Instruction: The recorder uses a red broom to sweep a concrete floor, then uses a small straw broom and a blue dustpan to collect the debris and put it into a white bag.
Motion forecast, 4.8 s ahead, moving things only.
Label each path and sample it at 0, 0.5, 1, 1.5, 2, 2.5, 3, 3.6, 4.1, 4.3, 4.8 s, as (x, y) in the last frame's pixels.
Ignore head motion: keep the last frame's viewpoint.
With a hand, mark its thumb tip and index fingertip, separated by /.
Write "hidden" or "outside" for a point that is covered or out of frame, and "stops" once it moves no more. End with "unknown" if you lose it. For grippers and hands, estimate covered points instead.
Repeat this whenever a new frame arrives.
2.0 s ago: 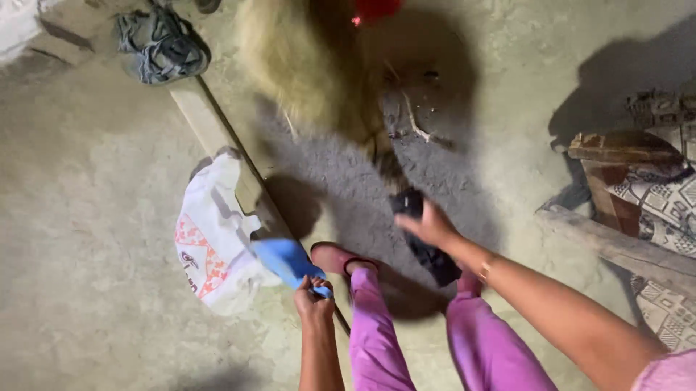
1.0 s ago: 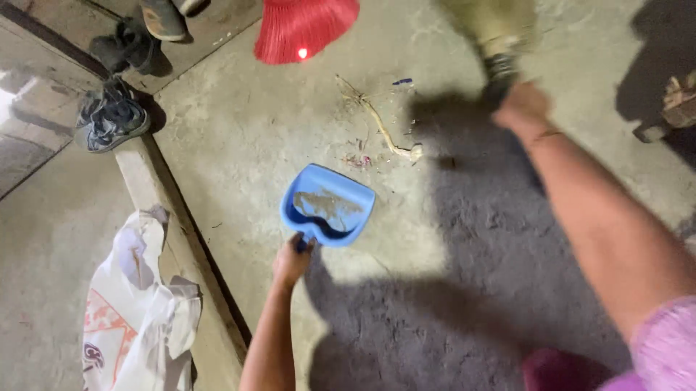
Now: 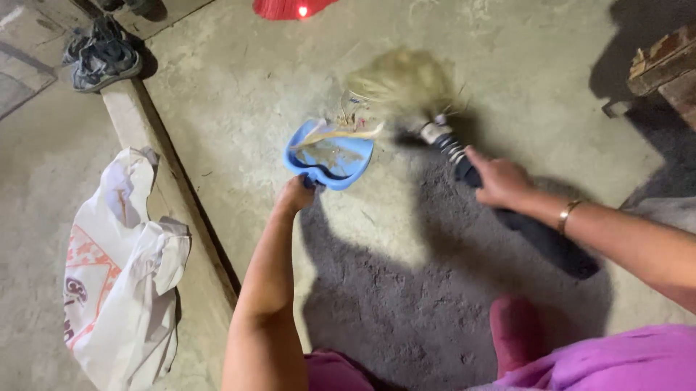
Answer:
straw hand broom with black handle: (459, 161) (457, 136) (457, 132) (406, 116) (414, 169) (389, 219) (387, 163) (362, 229) (394, 151) (380, 176) (380, 176)
blue plastic dustpan: (328, 155) (330, 155) (318, 159) (302, 167) (297, 169) (298, 179) (292, 184) (291, 184) (292, 186) (292, 186) (307, 185)
white bag with orange print: (123, 272) (123, 272) (123, 272) (123, 272) (123, 272) (123, 272) (123, 272) (123, 272) (123, 272) (123, 272) (111, 283)
pale curved stick: (337, 134) (316, 150) (304, 154) (295, 154) (290, 155) (292, 163) (286, 167) (281, 168) (281, 173) (281, 173) (279, 184)
left hand: (311, 184)/(307, 178) (313, 188)/(309, 180) (293, 190)/(295, 184) (279, 197)/(281, 191) (273, 199)/(279, 191) (266, 216)/(271, 201) (265, 202)/(272, 194) (264, 216)/(270, 201) (245, 210)/(237, 203) (176, 228)/(141, 223) (154, 281)/(145, 287)
right hand: (483, 190)/(469, 147) (490, 176)/(475, 125) (505, 173)/(470, 135) (446, 139)/(416, 108) (465, 193)/(435, 155) (406, 262)/(409, 208) (410, 190)/(396, 144) (385, 268)/(379, 213) (410, 187)/(408, 145) (318, 211)/(317, 200) (278, 216)/(279, 218)

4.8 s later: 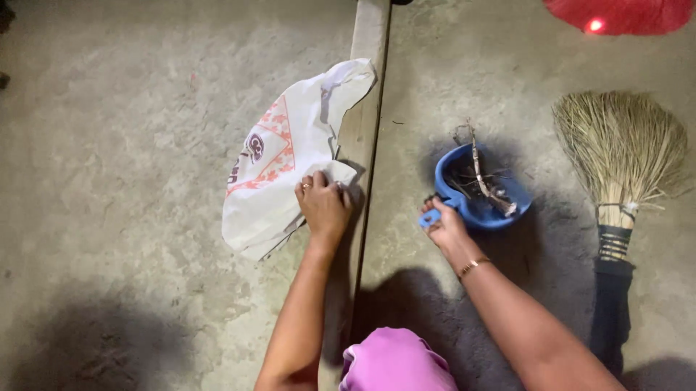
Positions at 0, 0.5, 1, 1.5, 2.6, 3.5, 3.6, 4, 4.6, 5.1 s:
blue plastic dustpan: (482, 189) (424, 109) (387, 143) (401, 150) (343, 140) (309, 147) (312, 151) (475, 145) (493, 173) (493, 173)
white bag with orange print: (288, 161) (289, 162) (289, 161) (297, 163) (295, 164) (292, 162) (295, 162) (302, 161) stops
pale curved stick: (478, 176) (385, 122) (289, 283) (289, 283) (289, 283) (289, 283) (289, 283) (289, 283) (289, 283) (305, 181)
left hand: (345, 188)/(335, 188) (300, 192)/(269, 179) (309, 203)/(298, 216) (287, 201)/(298, 195) (286, 231)/(264, 208) (276, 215)/(257, 209) (281, 214)/(263, 207) (295, 217)/(264, 209) (305, 222)/(265, 209) (300, 222)/(257, 211)
right hand: (435, 197)/(434, 199) (460, 145)/(446, 171) (418, 175)/(407, 197) (426, 183)/(424, 198) (342, 165)/(339, 171) (345, 192)/(336, 171) (351, 192)/(342, 167) (471, 189)/(467, 192) (375, 271)/(381, 247) (305, 205)/(300, 197)

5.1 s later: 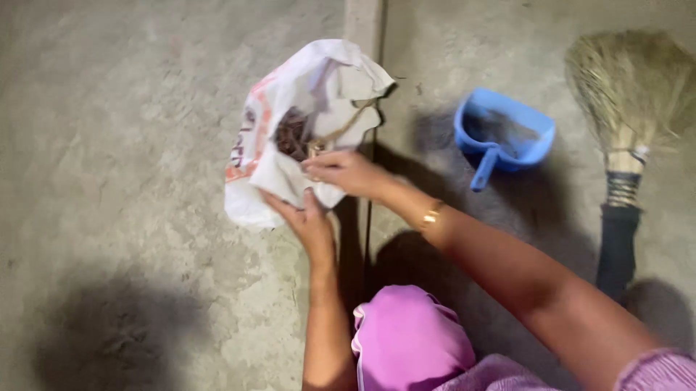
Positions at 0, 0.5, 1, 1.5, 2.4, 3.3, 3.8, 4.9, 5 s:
straw hand broom with black handle: (622, 191) (622, 191) (622, 191) (622, 191) (622, 191) (687, 118) (498, 95) (466, 149) (457, 145)
blue plastic dustpan: (503, 131) (503, 131) (503, 131) (503, 131) (503, 131) (478, 163) (432, 204) (431, 226) (427, 222)
white bag with orange print: (302, 130) (302, 134) (194, 156) (202, 169) stops
left hand: (308, 193)/(260, 184) (303, 199)/(254, 201) (282, 134)/(227, 112) (386, 153)/(352, 131) (389, 156)/(359, 135) (457, 209)/(457, 211) (419, 256)/(415, 257) (411, 270)/(409, 270) (413, 272)/(410, 271)
right hand: (312, 174)/(305, 166) (300, 172)/(293, 162) (418, 122)/(417, 116) (414, 77)/(414, 76) (405, 74)/(402, 69) (652, 185)/(640, 181) (498, 129)/(490, 149) (478, 173)/(472, 189) (465, 162)/(454, 181)

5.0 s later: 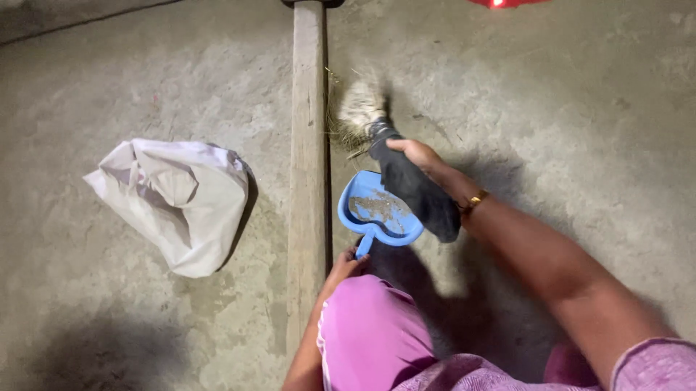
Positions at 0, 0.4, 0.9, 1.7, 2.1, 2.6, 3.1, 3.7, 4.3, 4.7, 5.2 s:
straw hand broom with black handle: (381, 133) (407, 122) (549, 127) (597, 129) (670, 30) (618, 74) (590, 41) (543, 12) (455, 58) (512, 59) (540, 113)
blue plastic dustpan: (378, 210) (384, 210) (390, 224) (394, 171) (397, 157) (393, 157) (398, 151) (404, 152) (405, 152) stops
left hand: (371, 256)/(371, 257) (372, 256)/(372, 255) (370, 254)/(352, 244) (377, 196)/(372, 202) (374, 178)/(364, 181) (367, 185)/(359, 183) (378, 174)/(365, 173) (382, 175)/(373, 170) (394, 181)/(386, 190) (397, 180)/(386, 178) (393, 170)/(380, 176)
right hand: (387, 144)/(382, 160) (416, 144)/(415, 160) (563, 191)/(580, 138) (603, 185)/(622, 134) (665, 85)/(694, 56) (603, 125)/(634, 93) (577, 82)/(597, 56) (538, 41)/(536, 37) (465, 68)/(477, 74) (572, 71)/(545, 46) (578, 166)/(570, 119)

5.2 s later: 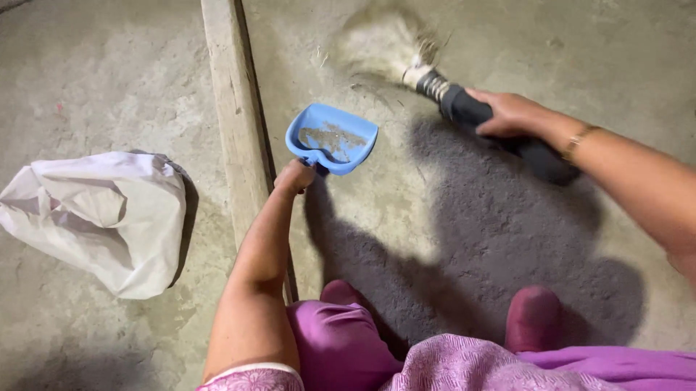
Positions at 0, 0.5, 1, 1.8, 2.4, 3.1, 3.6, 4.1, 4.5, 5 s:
straw hand broom with black handle: (437, 87) (475, 118) (487, 141) (471, 133) (469, 130) (454, 106) (464, 139) (457, 132) (383, 82) (371, 78)
blue plastic dustpan: (332, 139) (329, 137) (331, 138) (334, 146) (334, 146) (334, 146) (334, 146) (334, 146) (331, 143) (370, 182)
left hand: (317, 163)/(307, 170) (314, 163)/(307, 169) (317, 164)/(307, 175) (324, 102)/(326, 99) (298, 116)/(295, 101) (271, 195)/(268, 194) (292, 202)/(289, 202) (272, 185)/(271, 172) (321, 181)/(303, 182) (344, 232)/(333, 231)
right hand: (478, 135)/(467, 88) (515, 174)/(509, 127) (537, 204)/(527, 153) (467, 162)/(493, 162) (466, 160)/(491, 157) (464, 150)/(486, 138) (468, 182)/(481, 174) (466, 172)/(486, 162) (430, 111)/(401, 71) (420, 78)/(378, 67)

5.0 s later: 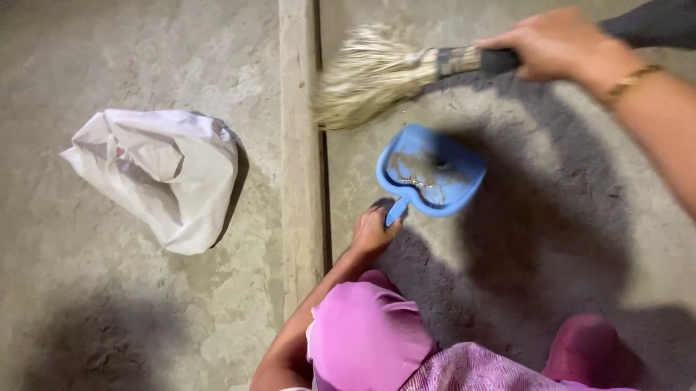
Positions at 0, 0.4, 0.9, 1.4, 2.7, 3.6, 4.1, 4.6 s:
straw hand broom with black handle: (465, 59) (434, 82) (409, 41) (528, 19) (510, 137) (528, 90) (539, 134) (554, 205)
blue plastic dustpan: (430, 172) (422, 172) (381, 165) (387, 147) (380, 150) (378, 172) (380, 187) (380, 187)
left hand: (399, 218)/(387, 215) (395, 223)/(382, 224) (374, 214)/(360, 210) (376, 188)/(361, 185) (367, 187)/(351, 193) (366, 216)/(349, 222) (370, 231)/(353, 237) (366, 228)/(348, 232)
right hand: (522, 65)/(476, 47) (492, 68)/(451, 69) (437, 56)/(426, 39) (543, 62)/(539, 27) (542, 189)/(527, 136) (558, 136)/(547, 79) (618, 159)/(555, 122) (612, 251)/(572, 198)

